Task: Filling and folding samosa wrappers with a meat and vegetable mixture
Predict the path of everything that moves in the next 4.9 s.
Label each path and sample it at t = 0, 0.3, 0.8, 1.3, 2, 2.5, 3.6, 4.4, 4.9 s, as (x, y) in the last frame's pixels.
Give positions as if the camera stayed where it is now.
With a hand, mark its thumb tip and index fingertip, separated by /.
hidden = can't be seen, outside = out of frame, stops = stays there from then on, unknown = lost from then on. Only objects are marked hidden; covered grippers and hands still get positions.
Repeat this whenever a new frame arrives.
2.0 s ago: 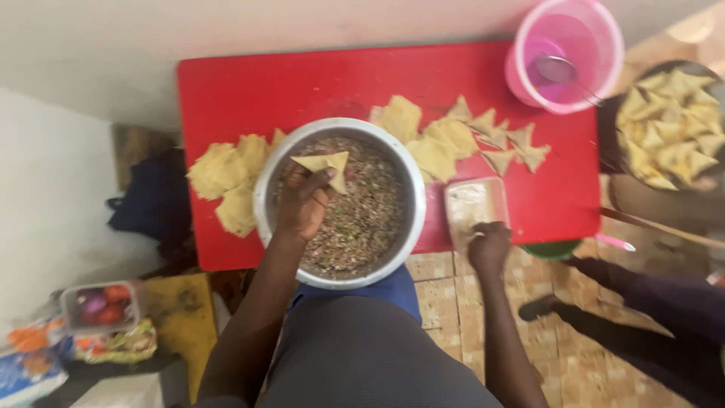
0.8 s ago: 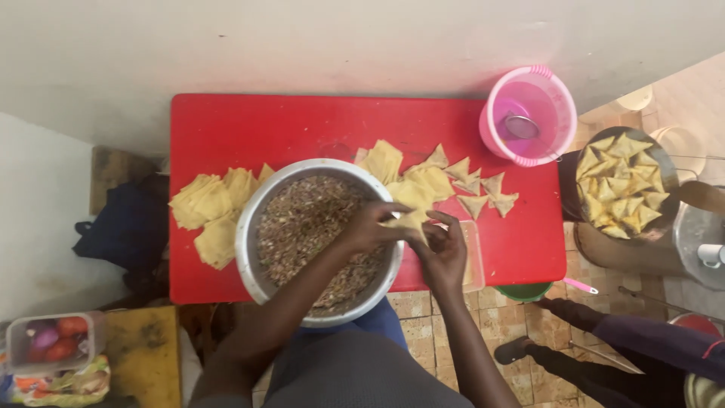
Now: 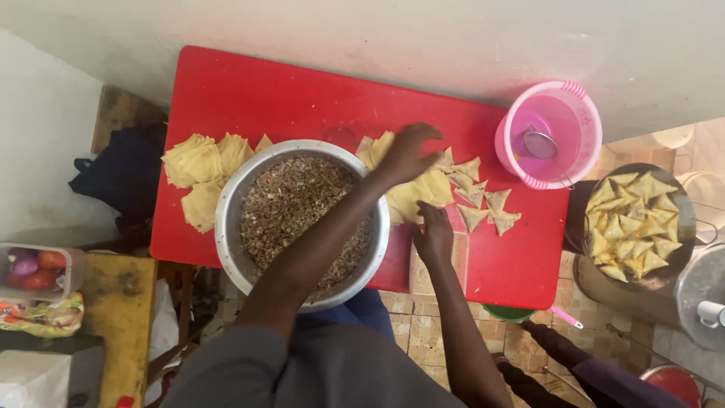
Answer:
samosa pastry wrapper: (433, 188) (428, 186) (420, 178) (342, 221) (272, 229) (248, 238) (265, 236) (262, 232) (292, 245)
metal spoon: hidden hidden hidden hidden hidden hidden (318, 204) (293, 236) hidden
left hand: (440, 157)/(442, 138) (318, 194)/(319, 184) (338, 247)/(348, 235) (337, 237)/(343, 201) (280, 246)/(280, 204) (255, 262)/(243, 208) (264, 255)/(263, 219) (262, 255)/(260, 216) (297, 268)/(304, 223)
right hand: (414, 224)/(419, 203) (409, 222)/(410, 199) (438, 184)/(434, 172) (349, 216)/(358, 200) (271, 212)/(267, 202) (335, 259)/(334, 258) (330, 225)/(333, 222) (313, 251)/(309, 243) (294, 225)/(307, 213)

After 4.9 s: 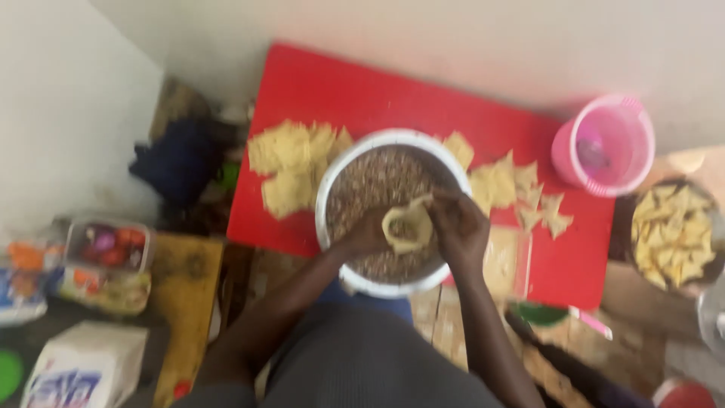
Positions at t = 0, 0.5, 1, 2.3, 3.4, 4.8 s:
samosa pastry wrapper: (408, 227) (404, 197) (396, 210) (433, 200) (440, 187) hidden
samosa pastry wrapper: hidden hidden hidden hidden (519, 182) (494, 188)
left hand: (404, 251)/(408, 210) (417, 217)/(416, 206) (412, 232)/(414, 217) (434, 200)/(428, 194) (439, 193)/(438, 182) (448, 159)/(447, 152)
right hand: (428, 205)/(440, 195) (434, 234)/(429, 202) (415, 238)/(404, 205) (497, 270)/(499, 249) (434, 210)/(448, 187) (490, 211)/(489, 208)

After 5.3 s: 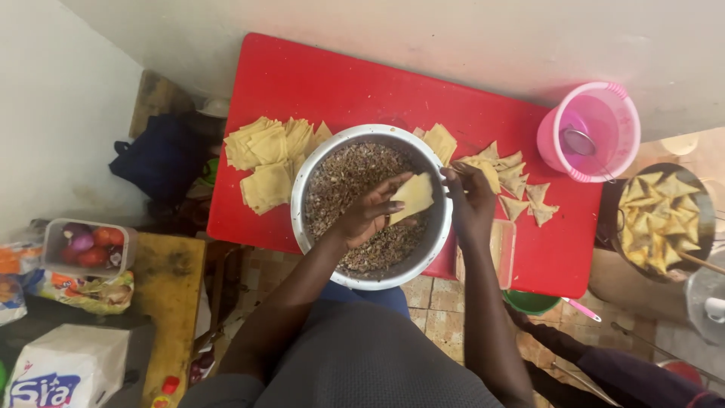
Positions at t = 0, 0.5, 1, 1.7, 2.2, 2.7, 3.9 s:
samosa pastry wrapper: (411, 197) (374, 198) (374, 197) (355, 191) (354, 184) (354, 205) (330, 189)
left hand: (405, 205)/(412, 173) (379, 214)/(376, 171) (369, 228)/(370, 163) (358, 207)/(356, 164) (365, 186)/(356, 147) (364, 227)/(362, 177) (338, 222)/(334, 168)
right hand: (449, 171)/(453, 164) (380, 205)/(380, 188) (386, 186)/(392, 171) (367, 180)/(365, 160) (369, 169)/(367, 156) (361, 169)/(365, 162) (391, 203)/(391, 200)

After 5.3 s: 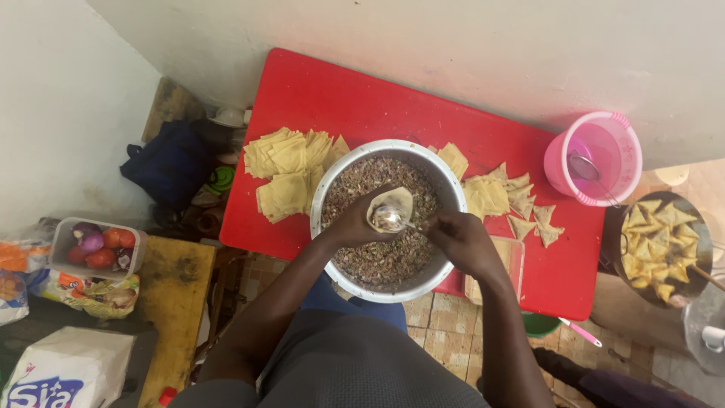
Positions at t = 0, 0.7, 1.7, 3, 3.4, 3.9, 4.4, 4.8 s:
samosa pastry wrapper: (390, 210) (392, 204) (394, 220) (426, 203) (448, 223) (460, 220) (461, 215) (442, 205)
metal spoon: (403, 222) (405, 252) stops
left hand: (399, 238)/(394, 192) (405, 236)/(404, 208) (410, 231)/(417, 220) (432, 204)/(430, 195) (450, 227)/(454, 206) (451, 232)/(458, 207) (452, 227)/(452, 206) (440, 213)/(446, 202)
right hand: (428, 233)/(424, 233) (421, 200)/(430, 182) (397, 230)/(404, 210) (482, 294)/(475, 287) (514, 248)/(522, 237) (474, 229)/(489, 214) (456, 231)/(467, 210) (509, 263)/(516, 246)

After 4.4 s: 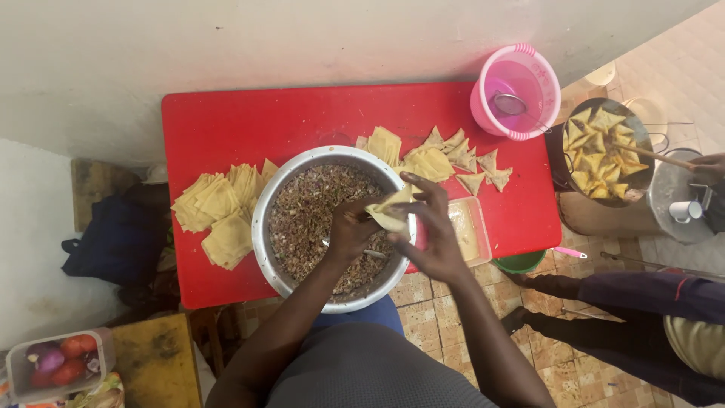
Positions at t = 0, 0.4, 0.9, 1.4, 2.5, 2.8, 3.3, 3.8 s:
samosa pastry wrapper: (392, 211) (379, 202) (393, 212) (416, 227) (429, 206) (453, 203) (456, 145) (462, 129)
left hand: (392, 221)/(386, 201) (379, 211)/(379, 199) (392, 231)/(392, 210) (409, 239)/(405, 220) (428, 226)/(427, 210) (450, 222)/(450, 208) (463, 160)/(453, 157) (458, 124)/(452, 113)
right hand: (386, 233)/(389, 209) (465, 230)/(465, 212) (454, 254)/(448, 248) (453, 245)/(456, 224) (432, 228)/(443, 222) (461, 222)/(478, 223) (513, 227)/(528, 209) (439, 204)/(440, 188)

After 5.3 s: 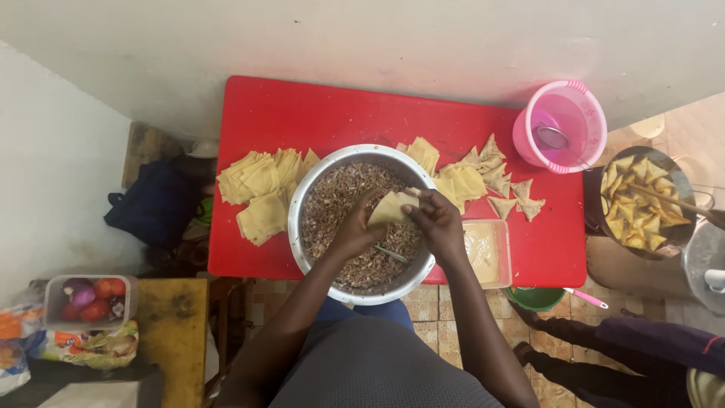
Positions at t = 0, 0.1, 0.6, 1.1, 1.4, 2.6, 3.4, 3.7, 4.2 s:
samosa pastry wrapper: (393, 207) (394, 198) (378, 221) (363, 223) (354, 232) (334, 213) (347, 216) (340, 228) (330, 226)
metal spoon: (390, 253) (390, 253) (390, 253) (390, 253) (390, 253) hidden (378, 218) (391, 227) (387, 236)
left hand: (382, 230)/(377, 188) (379, 218)/(372, 190) (379, 223)/(372, 194) (369, 234)/(371, 196) (361, 247)/(373, 195) (334, 250)/(320, 188) (351, 242)/(348, 201) (343, 248)/(346, 198) (343, 235)/(333, 199)
right hand: (403, 208)/(409, 192) (399, 211)/(404, 193) (393, 212)/(390, 207) (376, 202)/(370, 193) (367, 204)/(368, 196) (378, 223)/(376, 224) (399, 231)/(396, 227) (396, 233)/(394, 224) (410, 244)/(404, 237)

